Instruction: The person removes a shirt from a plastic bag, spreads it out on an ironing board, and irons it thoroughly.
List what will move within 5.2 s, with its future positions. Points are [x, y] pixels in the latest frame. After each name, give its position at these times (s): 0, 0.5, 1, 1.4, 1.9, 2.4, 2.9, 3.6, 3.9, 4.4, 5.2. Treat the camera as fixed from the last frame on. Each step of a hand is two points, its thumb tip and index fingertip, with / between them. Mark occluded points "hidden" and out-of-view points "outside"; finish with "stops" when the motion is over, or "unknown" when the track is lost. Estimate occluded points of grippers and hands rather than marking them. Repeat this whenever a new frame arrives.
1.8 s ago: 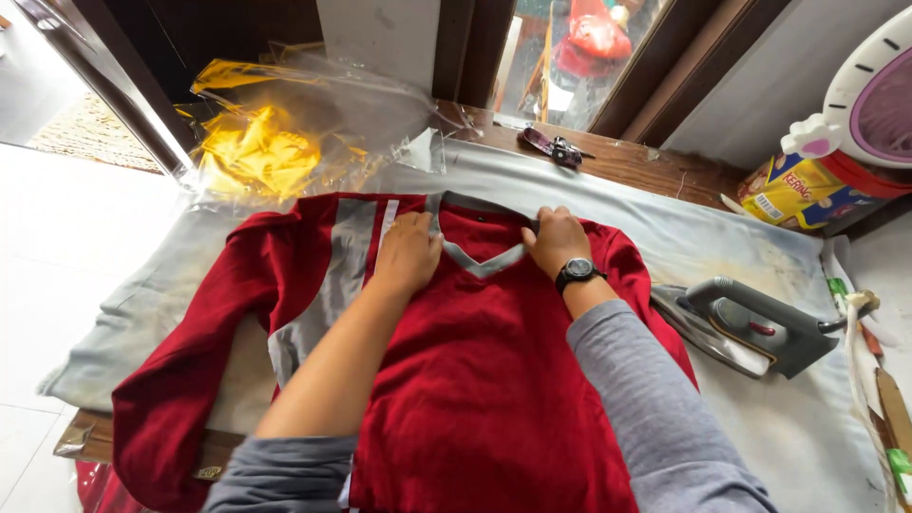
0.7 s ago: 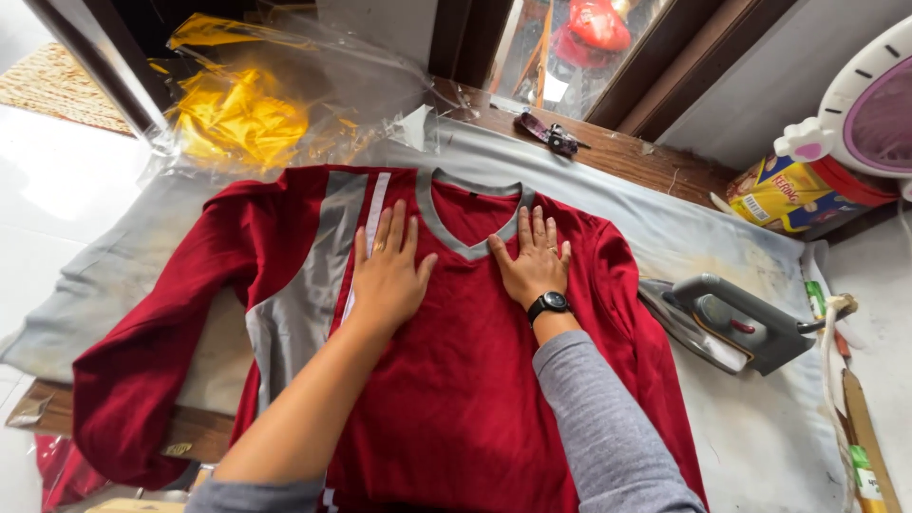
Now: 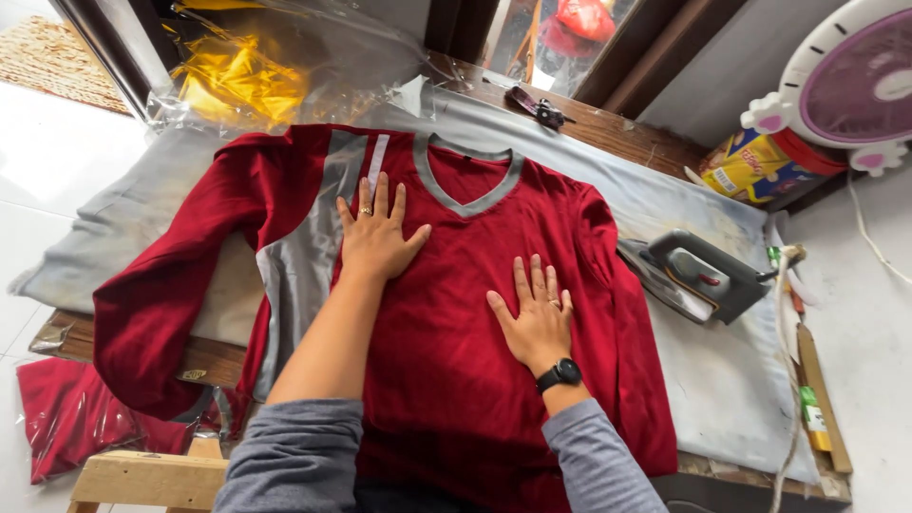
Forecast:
red and grey long-sleeved shirt: [442, 311] [442, 311] [442, 311] [442, 311] [442, 311] [442, 311] [442, 311] [410, 294] [408, 307] [418, 299] [411, 309]
grey electric iron: [698, 276] [698, 276] [698, 276] [698, 276] [698, 276] [693, 214] [454, 264] [433, 181] [436, 287] [585, 265] [521, 315]
left hand: [430, 226]/[402, 190] [377, 293]/[360, 250] [367, 295]/[345, 254] [362, 296]/[344, 255] [367, 296]/[346, 255] [368, 293]/[345, 251] [284, 289]/[243, 266] [256, 264]/[256, 267] [255, 261]/[255, 268] [269, 270]/[264, 270] [263, 268]/[254, 245]
right hand: [491, 295]/[518, 261] [489, 291]/[517, 257] [493, 291]/[518, 258] [491, 292]/[517, 259] [650, 225]/[678, 201] [705, 203]/[735, 204] [430, 237]/[486, 232] [424, 135]/[460, 148] [417, 251]/[467, 240] [584, 221]/[624, 238] [510, 273]/[556, 289]

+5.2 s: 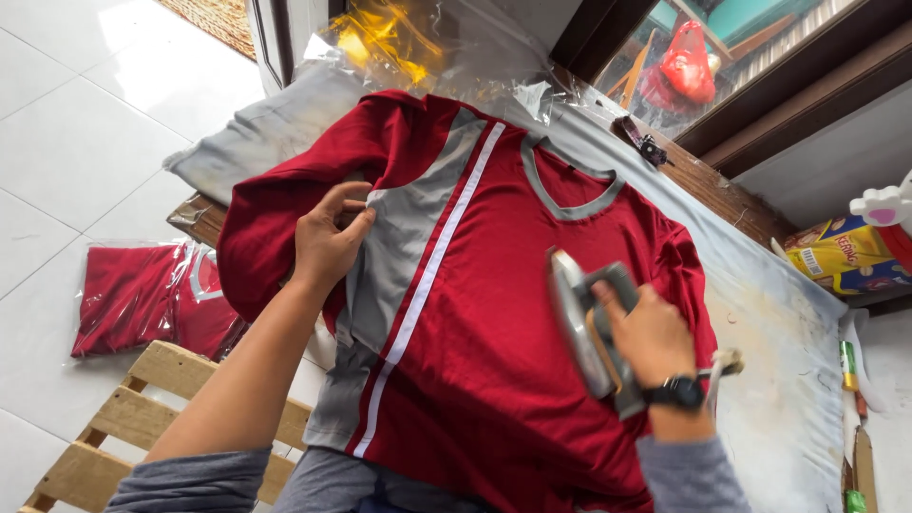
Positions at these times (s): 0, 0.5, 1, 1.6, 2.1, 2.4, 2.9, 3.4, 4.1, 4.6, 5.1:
grey electric iron: [598, 328] [516, 228] [522, 182] [483, 295] [434, 278] [428, 269] [427, 250] [429, 326] [606, 326] [654, 248] [659, 385]
left hand: [369, 215]/[368, 191] [376, 201]/[366, 172] [375, 212]/[368, 172] [367, 264]/[355, 231] [361, 313]/[342, 305] [331, 292]/[334, 290] [328, 319]/[315, 295] [299, 323]/[287, 286] [456, 238]/[435, 194] stops
right hand: [598, 285]/[632, 315] [513, 184]/[553, 203] [511, 141]/[549, 163] [469, 276]/[516, 276] [415, 269]/[470, 258] [405, 251]/[461, 245] [401, 220]/[455, 221] [416, 323]/[458, 292] [601, 303]/[646, 316] [656, 205]/[690, 236] [662, 344]/[709, 379]

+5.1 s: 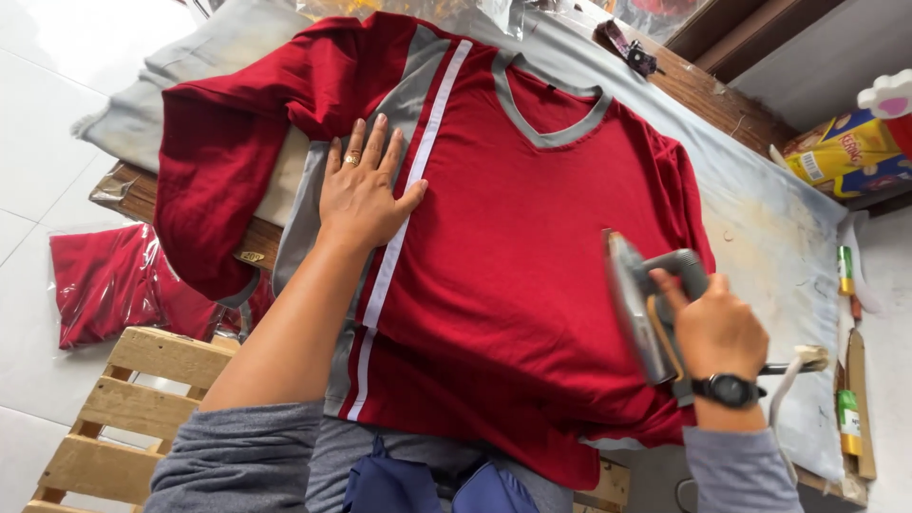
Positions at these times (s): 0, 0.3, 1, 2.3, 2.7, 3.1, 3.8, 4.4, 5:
red and grey long-sleeved shirt: [477, 232] [477, 232] [477, 232] [477, 232] [477, 232] [477, 232] [502, 235] [515, 230] [534, 185]
grey electric iron: [656, 313] [625, 287] [522, 144] [650, 168] [682, 177] [780, 289] [818, 320] stops
left hand: [425, 181]/[398, 129] [425, 181]/[399, 129] [414, 180]/[398, 134] [413, 177]/[395, 131] [413, 178]/[397, 131] [412, 180]/[394, 134] [378, 148]/[358, 166] [385, 67]/[372, 39] [415, 51]/[398, 7]
right hand: [658, 272]/[706, 302] [614, 254]/[654, 270] [508, 101]/[554, 116] [651, 122]/[696, 151] [671, 129]/[731, 147] [781, 253]/[834, 278] [840, 260]/[828, 268] [770, 203]/[770, 180] [748, 146]/[803, 133]

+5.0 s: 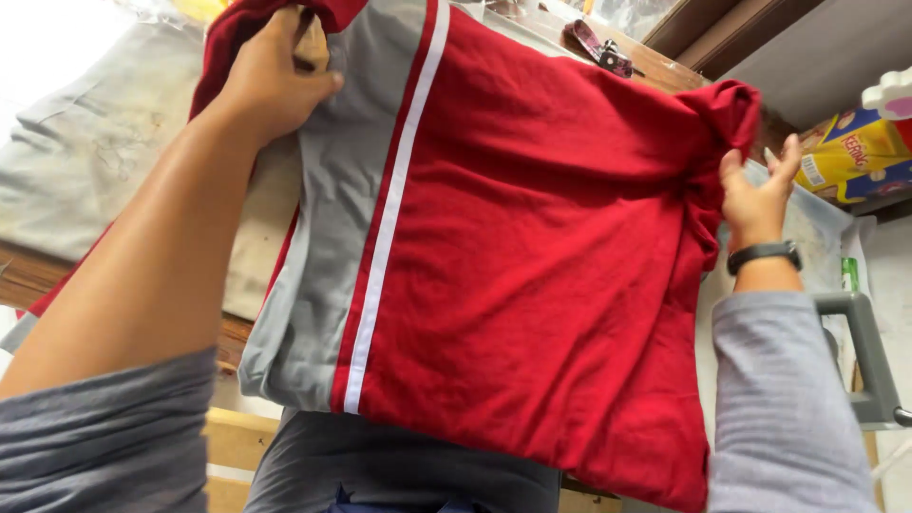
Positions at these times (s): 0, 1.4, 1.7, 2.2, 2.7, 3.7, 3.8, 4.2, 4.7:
red and grey long-sleeved shirt: [492, 214] [491, 255] [497, 248] [494, 253] [495, 243] [480, 233] [478, 235] [490, 242] [491, 248]
grey electric iron: [848, 356] [848, 356] [848, 356] [848, 356] [848, 356] [541, 269] [569, 212] [484, 337] [430, 135]
left hand: [336, 80]/[312, 31] [280, 425]/[255, 431] [279, 439]/[262, 435] [234, 473]/[239, 440] [255, 446]/[253, 437] [249, 438]/[255, 446] [245, 436]/[254, 451] [243, 435]/[255, 451] [225, 450]/[239, 455]
right hand: [732, 155]/[794, 140] [705, 464]/[720, 474] [689, 476]/[693, 490] [734, 492]/[732, 499] [839, 314]/[889, 313] [521, 246]/[562, 210] [547, 174]/[592, 152] [447, 354]/[487, 306] [375, 107]/[433, 78]

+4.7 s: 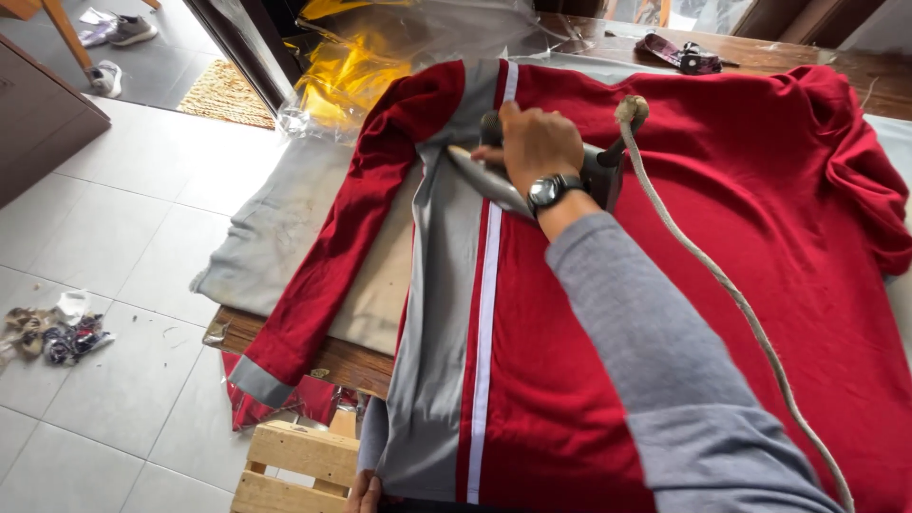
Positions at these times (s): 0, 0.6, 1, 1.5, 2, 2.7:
grey electric iron: [520, 174] [539, 394] [632, 264] [828, 407] [728, 395] [664, 322]
left hand: [376, 479]/[386, 485] [371, 471]/[385, 490] [377, 460]/[360, 445] [498, 280]/[482, 236] [501, 274]/[463, 227] [505, 278]/[466, 235]
right hand: [469, 161]/[516, 125] [481, 444]/[519, 398] [570, 230]/[627, 210] [782, 370]/[843, 355] [675, 389]/[747, 365] [620, 319]/[664, 282]

